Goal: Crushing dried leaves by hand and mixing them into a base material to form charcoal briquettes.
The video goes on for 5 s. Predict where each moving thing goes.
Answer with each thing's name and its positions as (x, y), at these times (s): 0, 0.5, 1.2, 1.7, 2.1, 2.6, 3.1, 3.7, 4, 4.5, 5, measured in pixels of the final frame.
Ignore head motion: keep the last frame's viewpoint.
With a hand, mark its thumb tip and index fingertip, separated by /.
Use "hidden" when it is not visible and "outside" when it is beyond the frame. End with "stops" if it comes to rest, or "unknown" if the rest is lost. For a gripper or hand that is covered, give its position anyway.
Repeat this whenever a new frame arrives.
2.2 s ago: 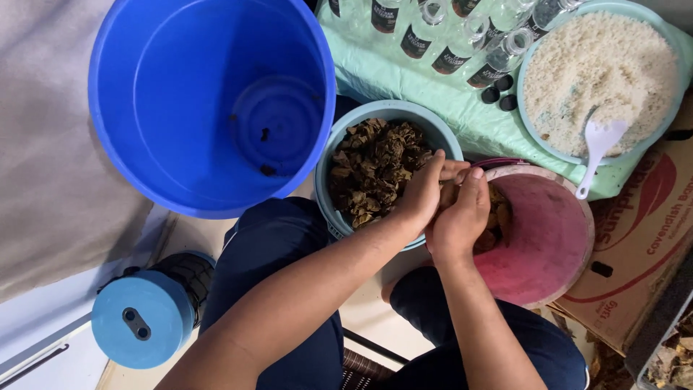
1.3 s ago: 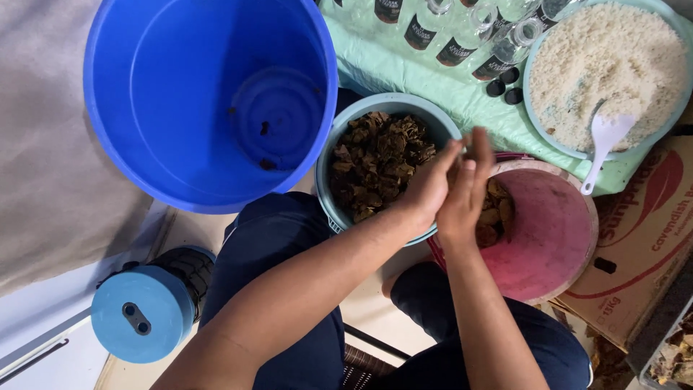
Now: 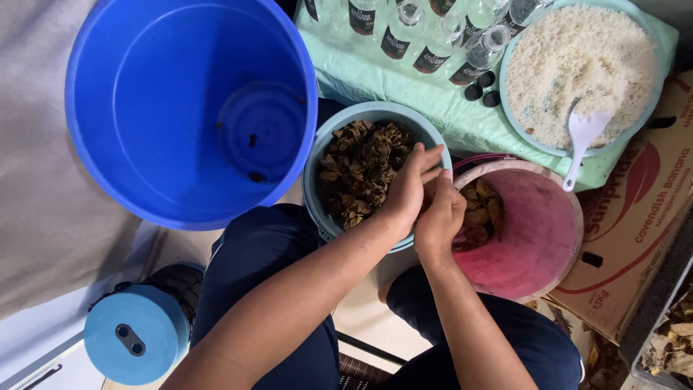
handful of crushed dried leaves: (430, 195) (436, 181) (421, 181) (409, 180) (409, 181) hidden hidden hidden hidden hidden hidden
flat brown dried leaf: hidden hidden hidden hidden hidden hidden outside outside outside outside (551, 249)
left hand: (418, 144)/(442, 145) (438, 157)/(452, 172) (440, 159)/(453, 175) (410, 143)/(412, 162) (409, 154)/(401, 158) (409, 181)/(384, 167) (432, 209)/(418, 184) (569, 305)/(572, 284) (636, 353)/(635, 336) outside (591, 202)/(581, 208)
right hand: (449, 175)/(425, 200) (454, 169)/(446, 163) (440, 163)/(458, 140) (429, 162)/(435, 148) (437, 179)/(438, 175) (647, 288)/(667, 287) outside outside outside outside (556, 249)/(577, 239)

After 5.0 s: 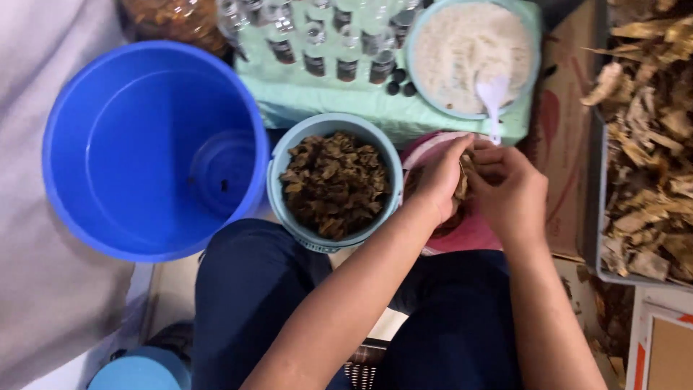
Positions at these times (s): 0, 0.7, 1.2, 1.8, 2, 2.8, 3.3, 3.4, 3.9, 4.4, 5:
flat brown dried leaf: (466, 175) (335, 135) hidden hidden hidden hidden hidden hidden hidden hidden hidden
left hand: (480, 130)/(481, 140) (315, 106)/(325, 129) (343, 142)/(347, 127) (293, 117)/(320, 111) (305, 121)/(326, 109) (339, 129)/(348, 122) (325, 124)/(334, 114) (325, 124)/(333, 114) (311, 129)/(317, 118) (312, 129)/(331, 123) (309, 140)/(311, 138)
right hand: (463, 171)/(475, 158) (340, 144)/(339, 113) (355, 146)/(333, 118) (327, 148)/(306, 127) (330, 155)/(314, 127) (351, 144)/(345, 115) (333, 159)/(333, 137) (332, 157)/(329, 130) (327, 148)/(325, 130) (322, 161)/(313, 149) (304, 183)/(309, 174)

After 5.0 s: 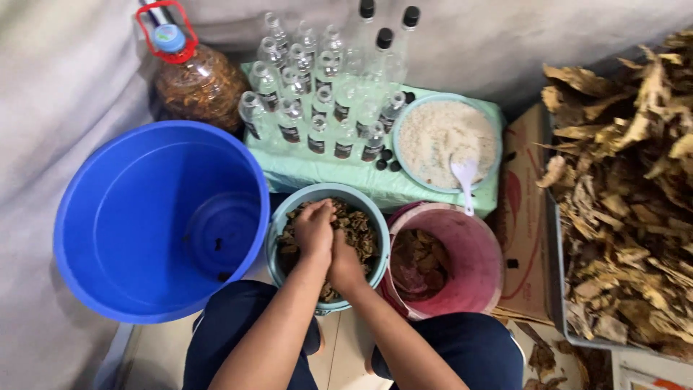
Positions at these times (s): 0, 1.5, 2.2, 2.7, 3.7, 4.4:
bunch of dried leaves: hidden outside (600, 314) (425, 251) (475, 280) (390, 235)
left hand: (329, 204)/(330, 201) (513, 294)/(514, 290) (611, 288)/(603, 289) (425, 239)/(427, 229) (459, 244)/(481, 282) (390, 202)/(394, 207)
right hand: (324, 242)/(327, 234) outside (582, 328)/(585, 326) (595, 330)/(601, 322) outside (385, 244)/(382, 236)

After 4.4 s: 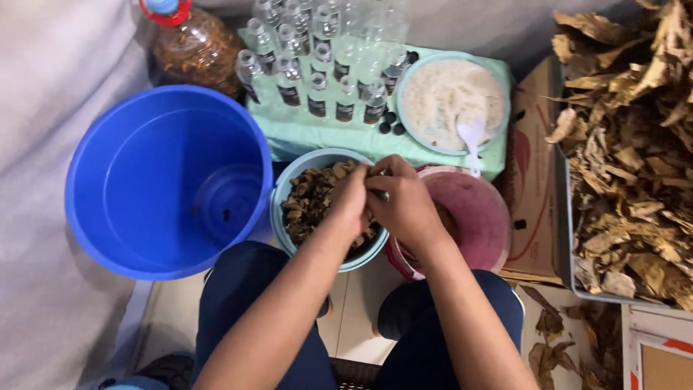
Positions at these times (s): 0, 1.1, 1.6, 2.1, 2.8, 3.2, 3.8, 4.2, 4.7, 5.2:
left hand: (374, 158)/(381, 166) (367, 166)/(370, 143) (326, 151)/(324, 150) (308, 140)/(315, 136) (339, 157)/(349, 142) (307, 142)/(315, 132) (319, 148)/(329, 142) (326, 159)/(337, 160) (342, 166)/(348, 165) (397, 213)/(398, 215)
right hand: (366, 196)/(363, 188) (377, 158)/(359, 145) (343, 173)/(332, 160) (353, 168)/(349, 150) (331, 180)/(324, 160) (357, 165)/(344, 137) (341, 176)/(329, 143) (339, 185)/(340, 158) (352, 198)/(359, 177) (558, 217)/(569, 212)

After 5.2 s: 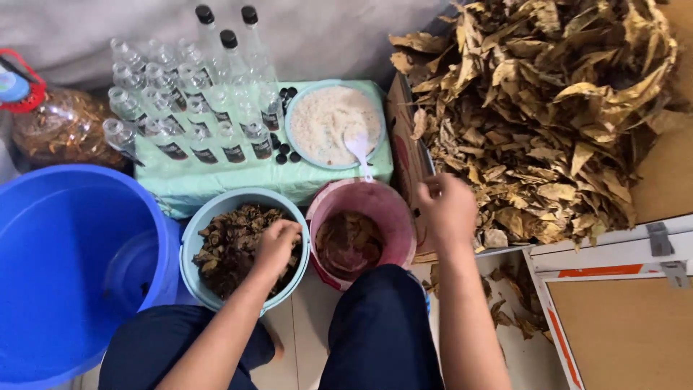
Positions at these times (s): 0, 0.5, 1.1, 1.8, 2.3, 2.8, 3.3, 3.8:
bunch of dried leaf pieces: hidden (489, 175) (498, 179) (452, 201) (423, 216) (420, 214) (363, 188) (229, 211)
left hand: (298, 225)/(302, 227) (406, 224)/(409, 224) (465, 205)/(449, 205) (402, 193)/(410, 219) (416, 208)/(424, 222) (415, 208)/(421, 221) (346, 165)/(371, 183) (219, 194)/(236, 199)
right hand: (420, 188)/(428, 182) (476, 188)/(485, 178) (498, 188)/(498, 183) (484, 216)/(478, 195) (485, 214)/(480, 201) (495, 201)/(493, 189) (377, 188)/(379, 177) (224, 227)/(216, 228)

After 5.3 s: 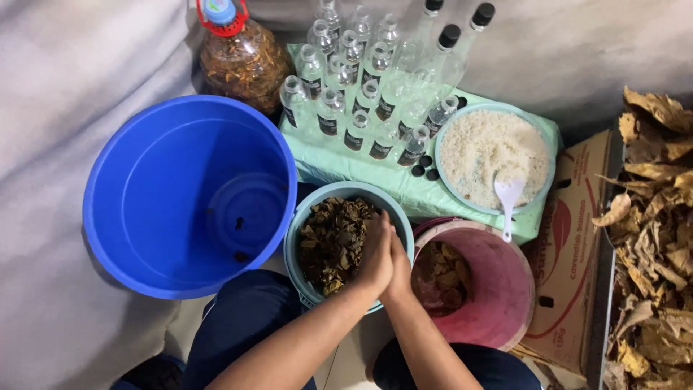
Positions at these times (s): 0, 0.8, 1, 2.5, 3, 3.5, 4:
small handful of dried leaves: hidden hidden hidden hidden hidden outside (680, 352)
left hand: (377, 221)/(371, 208) (358, 204)/(357, 194) (344, 197)/(349, 187) (372, 223)/(373, 223) (444, 267)/(442, 267) (577, 333)/(571, 331) outside/(674, 344)
right hand: (392, 234)/(382, 224) (399, 227)/(393, 206) (371, 230)/(353, 216) (383, 258)/(398, 238) (612, 307)/(622, 296) outside (659, 373)/(667, 358)

